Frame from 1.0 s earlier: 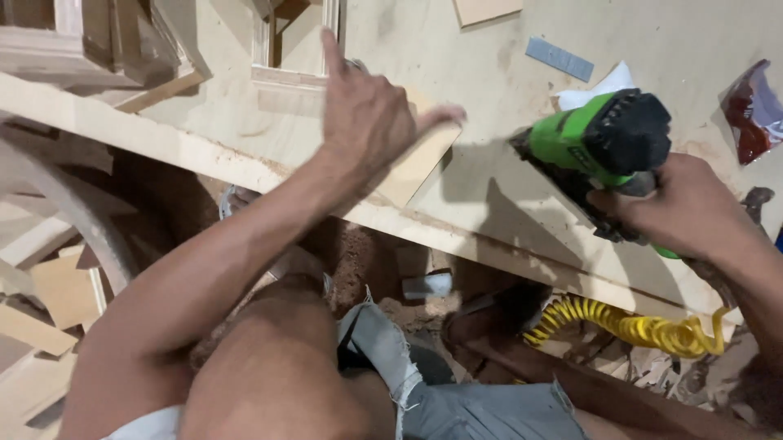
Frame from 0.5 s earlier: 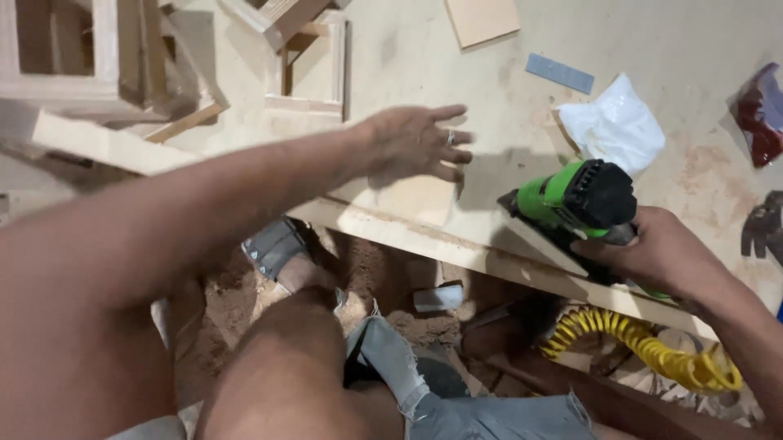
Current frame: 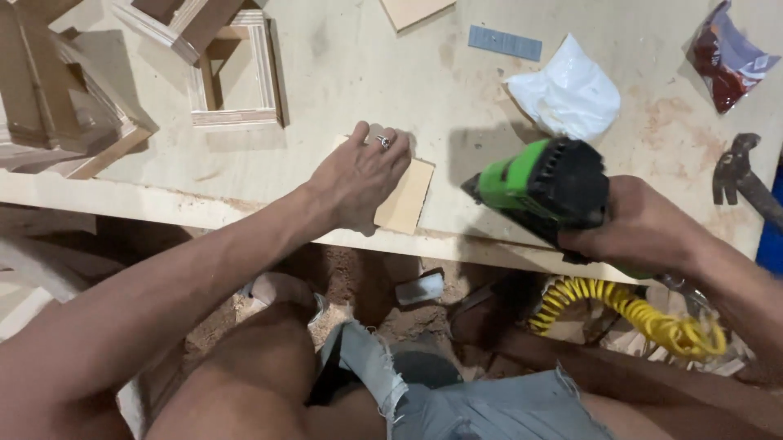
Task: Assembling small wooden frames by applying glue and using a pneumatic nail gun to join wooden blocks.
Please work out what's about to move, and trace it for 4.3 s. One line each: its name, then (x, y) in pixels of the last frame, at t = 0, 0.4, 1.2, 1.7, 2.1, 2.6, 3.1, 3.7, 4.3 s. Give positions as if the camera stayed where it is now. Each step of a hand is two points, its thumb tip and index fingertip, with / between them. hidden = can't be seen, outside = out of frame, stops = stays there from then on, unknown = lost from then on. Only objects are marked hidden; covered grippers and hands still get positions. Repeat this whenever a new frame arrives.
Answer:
green pneumatic nail gun: (544, 189) (498, 169) (484, 155) (484, 154) (478, 190) (467, 204) (472, 176) (563, 150) (478, 158)
small wooden frame with square panel top: (394, 189) (396, 188) (398, 189) (399, 189) (403, 188) (401, 191) (401, 187) (372, 179) (386, 198)
left hand: (377, 224)/(407, 147) (386, 226)/(392, 147) (386, 225)/(395, 147) (388, 229)/(397, 145) (390, 234)/(394, 143) (388, 233)/(395, 143) (390, 235)/(394, 144) (327, 204)/(367, 112) (368, 243)/(411, 134)
right hand: (563, 243)/(557, 223) (527, 218)/(545, 207) (511, 199)/(533, 189) (514, 198)/(533, 194) (513, 242)/(531, 231) (503, 244)/(518, 231) (499, 217)/(527, 211) (561, 205)/(557, 159) (499, 208)/(510, 199)

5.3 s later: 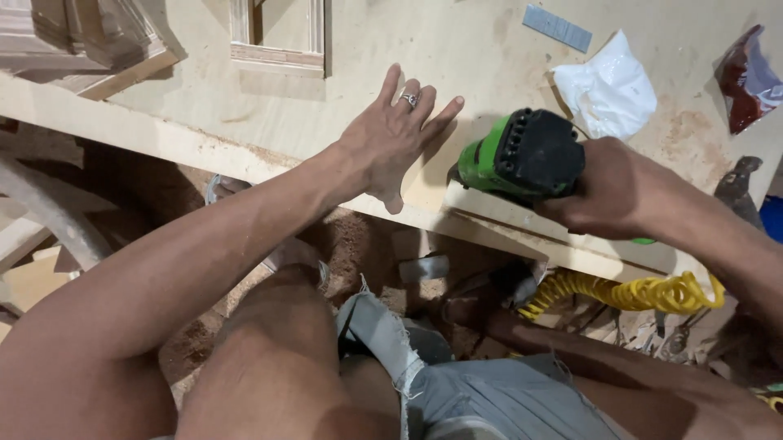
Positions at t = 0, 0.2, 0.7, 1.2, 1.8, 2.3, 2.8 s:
green pneumatic nail gun: (522, 159) (524, 178) (584, 150) (587, 169) (519, 104) (515, 134) (511, 139)
small wooden frame with square panel top: (426, 167) (422, 166) (418, 145) (394, 125) (390, 111) stops
left hand: (397, 215)/(464, 102) (398, 214)/(462, 103) (446, 145)/(419, 39) (394, 185)/(344, 103) (484, 140)/(519, 72) (502, 178)/(517, 99) (479, 186)/(502, 121)
right hand: (552, 214)/(560, 210) (549, 233)/(564, 222) (582, 209)/(570, 168) (573, 213)/(577, 194) (510, 158)/(526, 158) (506, 187)/(510, 189) (515, 192)/(520, 190)

